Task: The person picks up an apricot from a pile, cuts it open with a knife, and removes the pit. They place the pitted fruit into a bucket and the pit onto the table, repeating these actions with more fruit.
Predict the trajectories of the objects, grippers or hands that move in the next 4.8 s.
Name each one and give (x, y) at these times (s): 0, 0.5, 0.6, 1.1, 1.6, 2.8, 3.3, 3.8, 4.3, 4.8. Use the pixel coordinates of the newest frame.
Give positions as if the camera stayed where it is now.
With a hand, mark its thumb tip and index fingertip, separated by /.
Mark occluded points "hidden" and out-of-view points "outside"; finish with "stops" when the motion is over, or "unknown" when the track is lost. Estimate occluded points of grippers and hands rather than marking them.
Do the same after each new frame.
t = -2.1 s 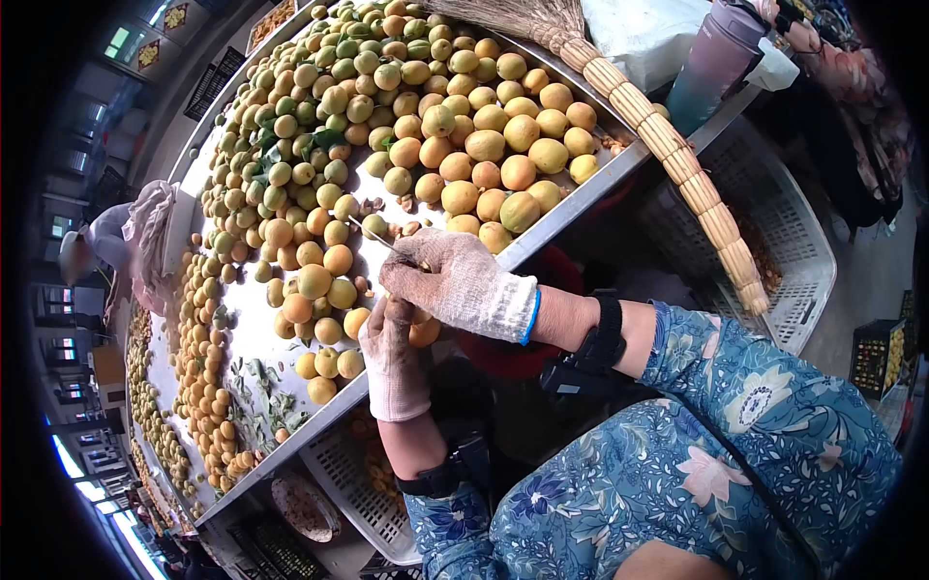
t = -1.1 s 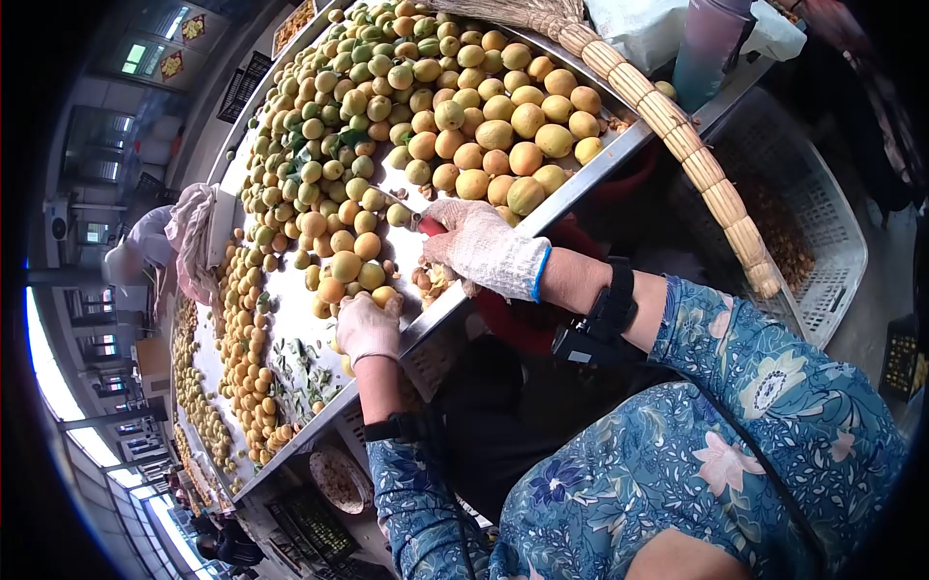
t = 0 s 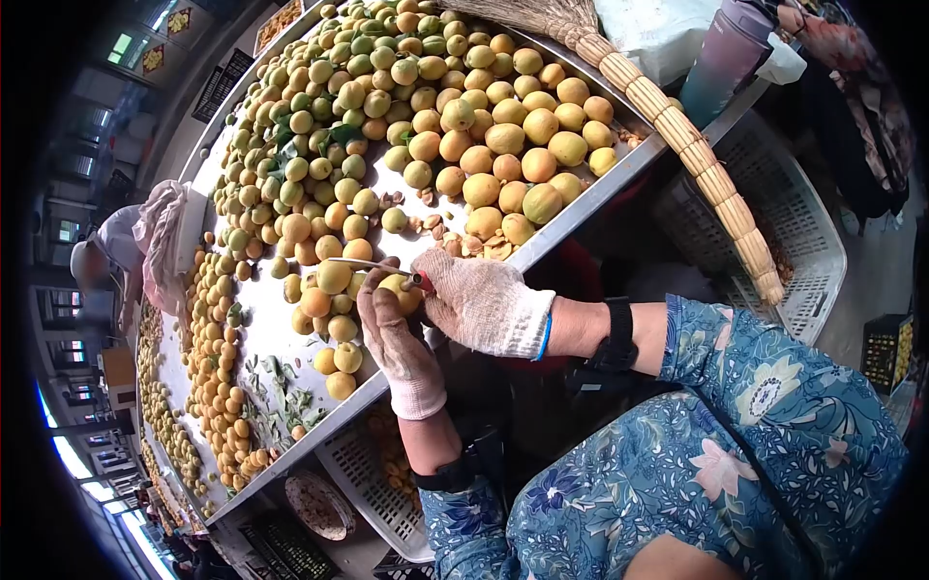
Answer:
curved knife with red handle: (412, 278) (423, 245) (425, 242) (444, 223) (420, 292) (534, 501) (517, 514) (528, 498) (845, 280) (663, 260)
blemished yellow-orange apricot: (399, 294) (393, 288) (409, 280) (440, 264) (390, 290) outside outside outside (598, 518) (647, 349)
left hand: (386, 289)/(386, 265) (335, 292)/(391, 272) (340, 290)/(398, 274) (375, 288)/(410, 269) (365, 317)/(372, 283) (471, 531)/(457, 486) (464, 553)/(467, 489) (468, 526)/(465, 473) (471, 455)/(482, 407) (562, 345)/(552, 329)
right hand: (433, 299)/(423, 270) (426, 275)/(421, 243) (428, 270)/(424, 239) (444, 239)/(449, 225) (433, 307)/(435, 286) (535, 507)/(531, 493) (526, 517)/(531, 503) (544, 491)/(548, 478) (828, 266)/(828, 272) (687, 224)/(684, 231)

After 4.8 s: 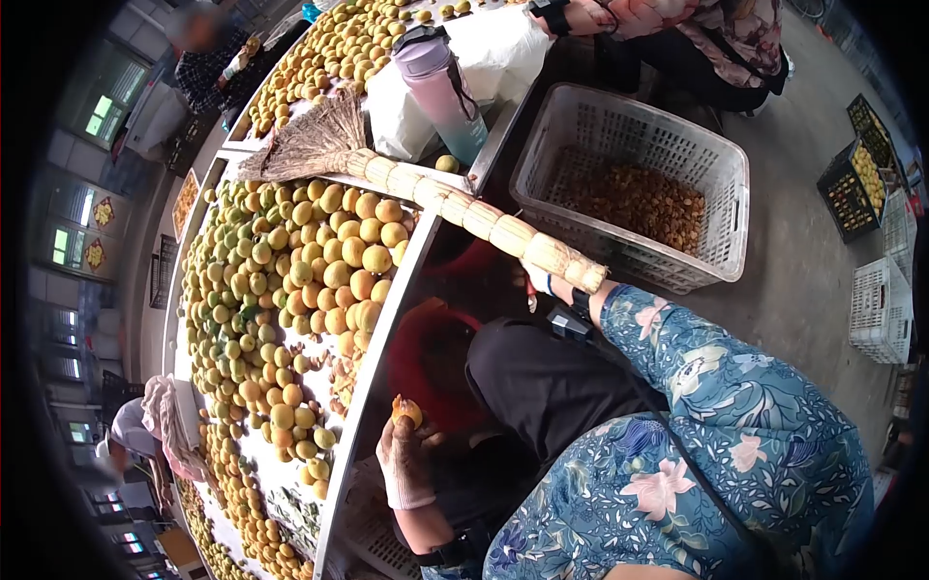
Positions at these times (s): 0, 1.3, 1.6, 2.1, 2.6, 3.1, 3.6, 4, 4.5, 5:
curved knife with red handle: (530, 287) (629, 302) (577, 301) (600, 284) (511, 318) (505, 315) (515, 313) (522, 310) (555, 279) (531, 275)
blemished yellow-orange apricot: (406, 415) (456, 324) (442, 339) (486, 319) (485, 313) (488, 320) (482, 314) (504, 322) (485, 317) (453, 329)
red plastic bucket: (467, 258) (509, 273) stops
left hand: (398, 420)/(410, 406) (447, 330)/(457, 306) (425, 345)/(439, 324) (485, 328)/(479, 299) (480, 325)/(491, 308) (487, 331)/(492, 317) (487, 323)/(481, 305) (511, 335)/(504, 315) (498, 334)/(477, 299) (436, 340)/(455, 314)
right hand: (537, 243)/(537, 251) (614, 311)/(616, 314) (581, 313)/(569, 268) (584, 296)/(585, 291) (525, 324)/(525, 308) (515, 314)/(525, 300) (524, 317)/(532, 303) (531, 316)/(536, 302) (547, 286)/(554, 297) (523, 299)/(521, 292)

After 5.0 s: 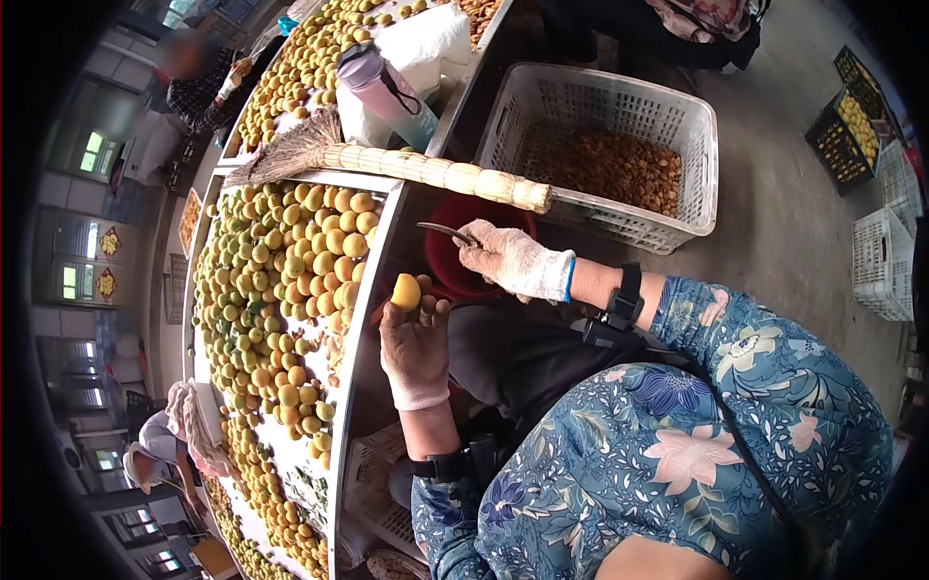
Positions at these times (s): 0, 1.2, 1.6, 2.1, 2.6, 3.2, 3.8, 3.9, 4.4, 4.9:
curved knife with red handle: (470, 241) (347, 459) (353, 455) (355, 448) (369, 458) (388, 453) (374, 440) (368, 442) (366, 422) (371, 453)
blemished yellow-orange apricot: (405, 293) (321, 476) (329, 466) (318, 462) (360, 451) (366, 450) (359, 447) (359, 454) (353, 454) (350, 450)
left hand: (390, 303)/(407, 280) (324, 494)/(307, 461) (329, 486)/(310, 450) (314, 483)/(322, 439) (357, 450)/(357, 435) (371, 455)/(368, 440) (367, 447)/(344, 443) (375, 445)/(349, 441) (369, 466)/(352, 439) (340, 458)/(339, 433)
right hand: (463, 262)/(465, 257) (354, 476)/(346, 456) (356, 470)/(347, 451) (365, 463)/(350, 437) (393, 461)/(387, 435) (413, 484)/(394, 474) (377, 481)/(376, 444) (367, 481)/(371, 447) (351, 451)/(365, 446) (363, 476)/(344, 456)

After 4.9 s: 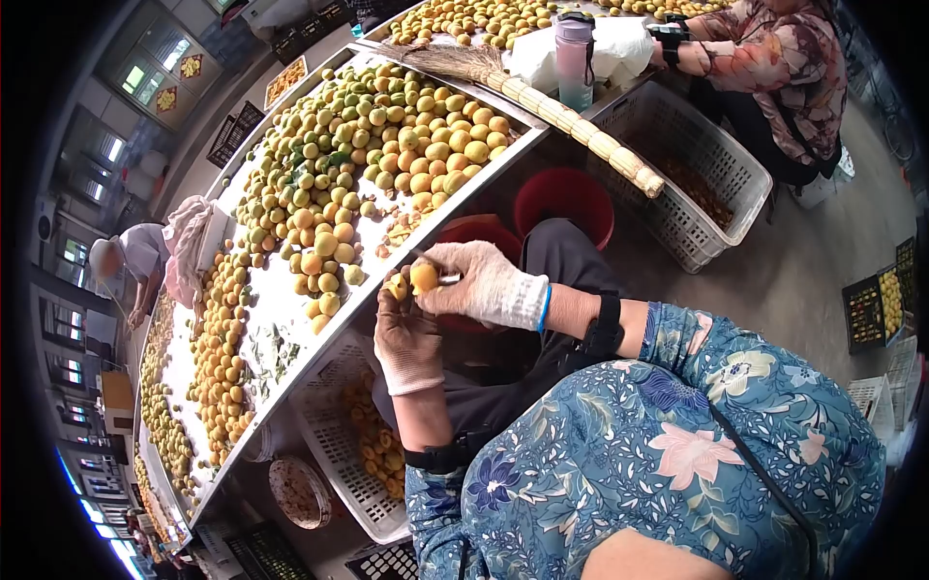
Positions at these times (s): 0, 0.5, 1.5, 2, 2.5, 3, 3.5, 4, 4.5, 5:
curved knife with red handle: (450, 278) (440, 266) (454, 256) (462, 262) (460, 264) (472, 241) (468, 258) (469, 259) (448, 267) (442, 279)
blemished yellow-orange apricot: (411, 280) (415, 314) (435, 324) (447, 330) (436, 323) (425, 320) (440, 314) (432, 320) stops
left hand: (382, 293)/(395, 272) (380, 297)/(394, 273) (424, 267)/(423, 265) (451, 294)/(453, 278) (393, 279)/(433, 277) (381, 284)/(425, 279) (417, 275)/(429, 263) (398, 282)/(425, 267) stops
right hand: (426, 297)/(415, 273) (409, 288)/(415, 284) (436, 273)/(432, 272) (438, 278)/(442, 272) (437, 279)/(437, 279) (449, 250)/(460, 260) (434, 277)/(456, 285) (447, 275)/(451, 281) (445, 276)/(446, 284) (442, 283)/(447, 308)

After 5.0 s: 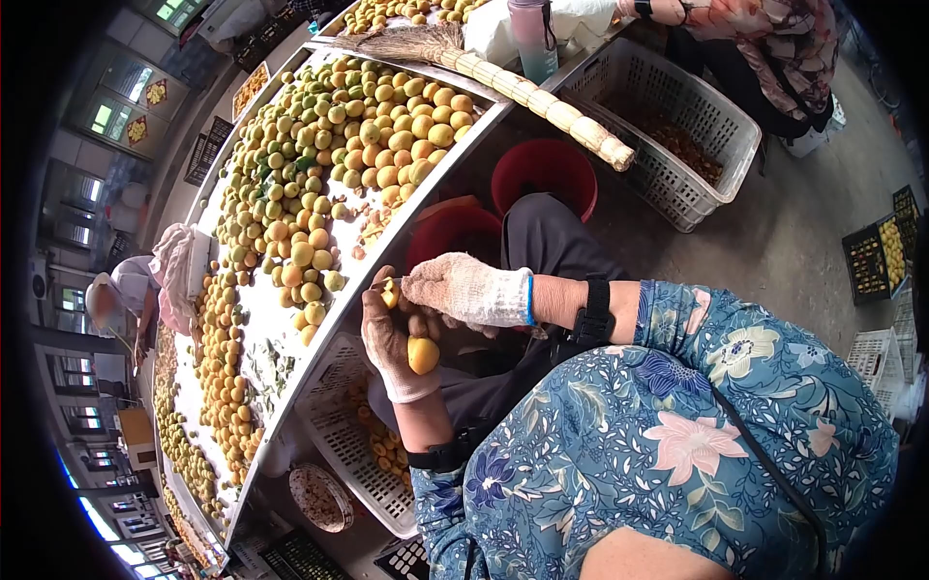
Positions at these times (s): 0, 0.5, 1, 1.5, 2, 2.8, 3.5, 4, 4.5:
curved knife with red handle: (408, 283) (446, 307) (439, 278) (472, 256) (455, 206) (341, 199) (352, 201) (347, 227) (345, 244)
blemished yellow-orange apricot: (408, 328) (397, 300) (398, 326) (347, 438) hidden hidden hidden hidden hidden
yellow-green apricot: (315, 312) (315, 312) (315, 312) (315, 312) (315, 312) (313, 312) (340, 225) (341, 243) (340, 261)
left hand: (363, 292)/(388, 271) (407, 289)/(388, 266) (359, 300)/(366, 284) (298, 404)/(292, 414) (353, 314)/(348, 313) (325, 313)/(305, 308) (309, 218)/(331, 207) (311, 234)/(334, 226) (314, 247)/(336, 243)
right hand: (408, 288)/(418, 312) (421, 288)/(454, 318) (419, 273)/(433, 290) (452, 250)/(453, 252) (439, 202)/(434, 208) (345, 211)/(345, 215) (360, 213)/(347, 179) (353, 237)/(340, 207) (350, 252)/(347, 245)

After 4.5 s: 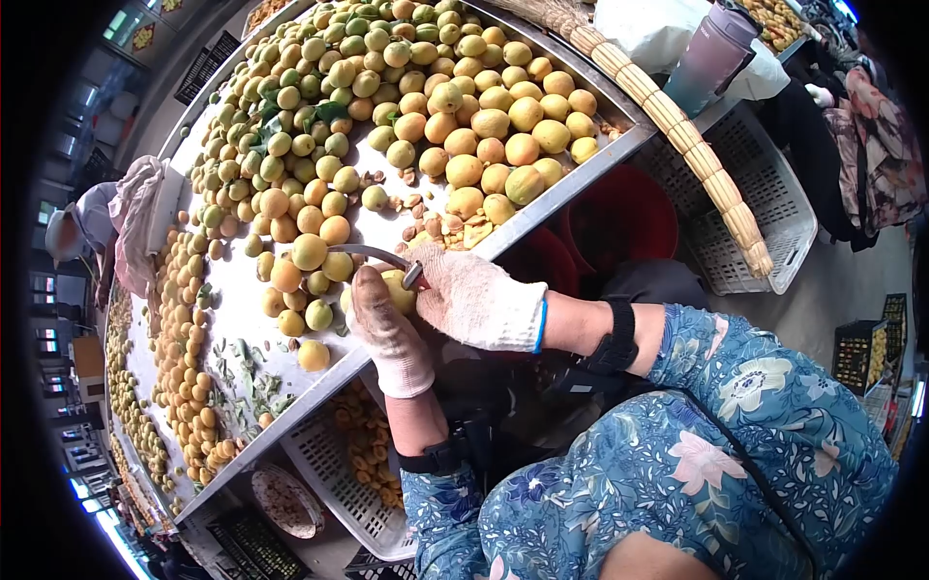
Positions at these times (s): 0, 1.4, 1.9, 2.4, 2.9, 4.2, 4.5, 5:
curved knife with red handle: (412, 271) (418, 273) (405, 278) (403, 287) (417, 282) (426, 297) (410, 303) (429, 311)
yellow-green apricot: (395, 291) (372, 264) (373, 270) (376, 276) (391, 272) (400, 292) (404, 288) (400, 310)
left hand: (365, 272)/(391, 261) (323, 272)/(363, 234) (348, 282)/(352, 241) (343, 274)/(351, 241) (391, 258)/(390, 255) (360, 295)/(399, 250) (426, 272)/(409, 274) (419, 297)/(399, 282)
right hand: (423, 288)/(414, 271) (419, 290)/(430, 271) (410, 300)/(418, 277) (409, 305)/(422, 283) (430, 302)/(435, 279) (438, 300)/(429, 271) (445, 291)/(441, 268) (450, 332)/(430, 311)

